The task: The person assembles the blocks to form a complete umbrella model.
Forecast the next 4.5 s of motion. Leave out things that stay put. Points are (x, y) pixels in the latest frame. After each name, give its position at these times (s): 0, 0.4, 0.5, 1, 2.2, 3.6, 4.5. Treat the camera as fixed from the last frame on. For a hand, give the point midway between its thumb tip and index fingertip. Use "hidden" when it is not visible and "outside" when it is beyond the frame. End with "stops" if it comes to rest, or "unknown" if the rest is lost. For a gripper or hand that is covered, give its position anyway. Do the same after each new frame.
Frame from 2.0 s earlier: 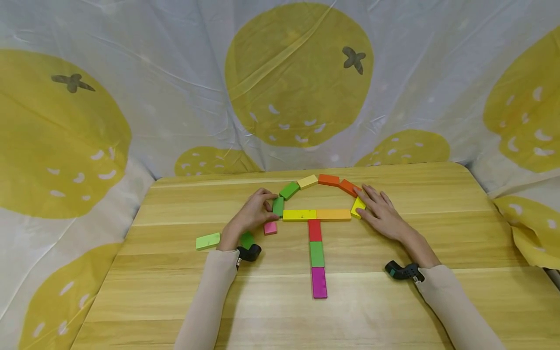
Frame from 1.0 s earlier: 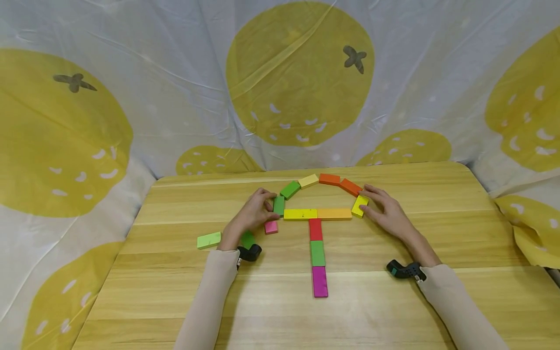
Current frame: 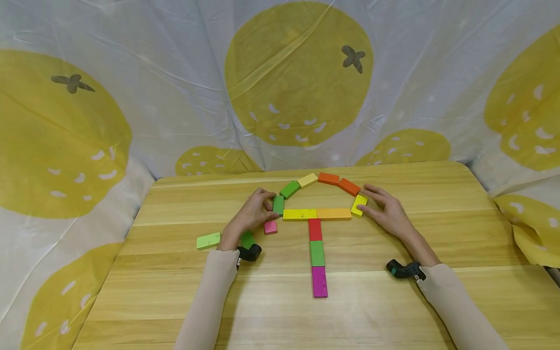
left hand: (272, 206) (272, 206) (272, 206) (281, 192) (285, 189) (299, 181) (297, 178)
right hand: (355, 200) (355, 201) (355, 201) (351, 195) (348, 192) (347, 191) unknown

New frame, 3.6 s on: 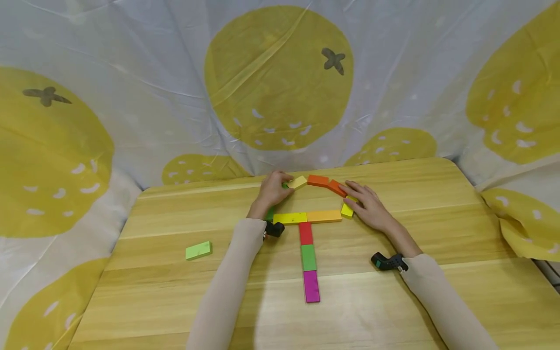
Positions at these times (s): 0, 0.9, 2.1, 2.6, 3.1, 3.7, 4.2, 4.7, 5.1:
left hand: (288, 184) (286, 181) (258, 217) (259, 218) (261, 218) (299, 258) (304, 266) stops

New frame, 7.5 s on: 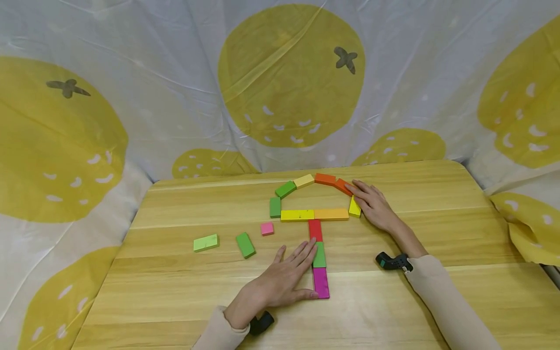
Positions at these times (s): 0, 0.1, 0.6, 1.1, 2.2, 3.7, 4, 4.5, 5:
green rectangular block: (246, 245) (246, 245) (246, 245) (246, 245) (248, 257) (295, 298) (303, 303) (304, 303) (308, 302)

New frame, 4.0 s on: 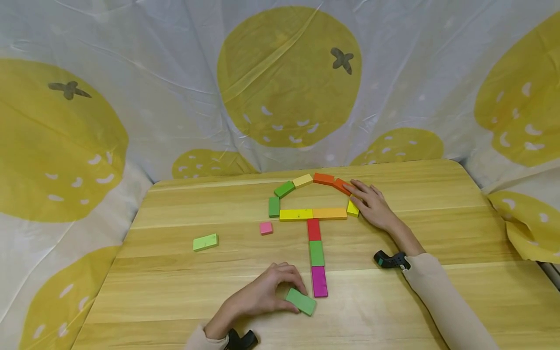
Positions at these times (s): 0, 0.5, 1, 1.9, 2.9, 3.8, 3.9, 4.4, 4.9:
light green block: (205, 242) (205, 242) (205, 242) (205, 242) (205, 242) (211, 252) stops
left hand: (297, 307) (292, 302) (295, 301) (298, 304) (193, 239) (203, 250) (204, 251) stops

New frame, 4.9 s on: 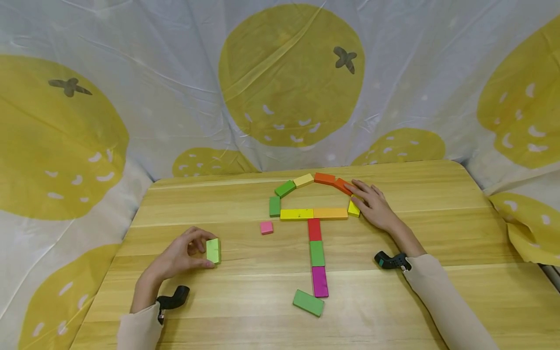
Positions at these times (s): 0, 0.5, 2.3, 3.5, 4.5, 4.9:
light green block: (213, 251) (223, 252) (253, 280) (279, 281) (283, 283) (284, 284)
left hand: (208, 252) (219, 256) (245, 277) (271, 277) (274, 279) (263, 236)

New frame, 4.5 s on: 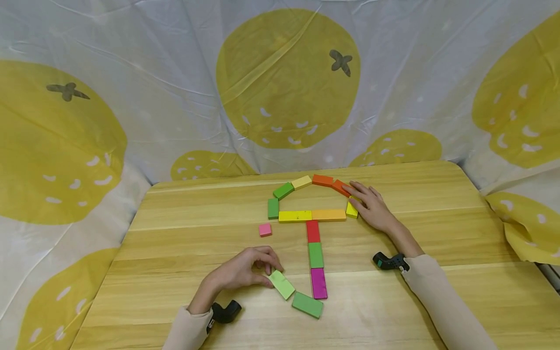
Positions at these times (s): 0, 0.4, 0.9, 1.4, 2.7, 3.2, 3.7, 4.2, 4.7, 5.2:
small pink block: (265, 229) (265, 229) (265, 229) (265, 231) (266, 262) (268, 269) hidden hidden hidden hidden
left hand: (273, 281) (261, 238) (259, 231) (260, 233) (262, 265) (267, 273) (290, 302) (290, 306) (280, 293) (276, 296)

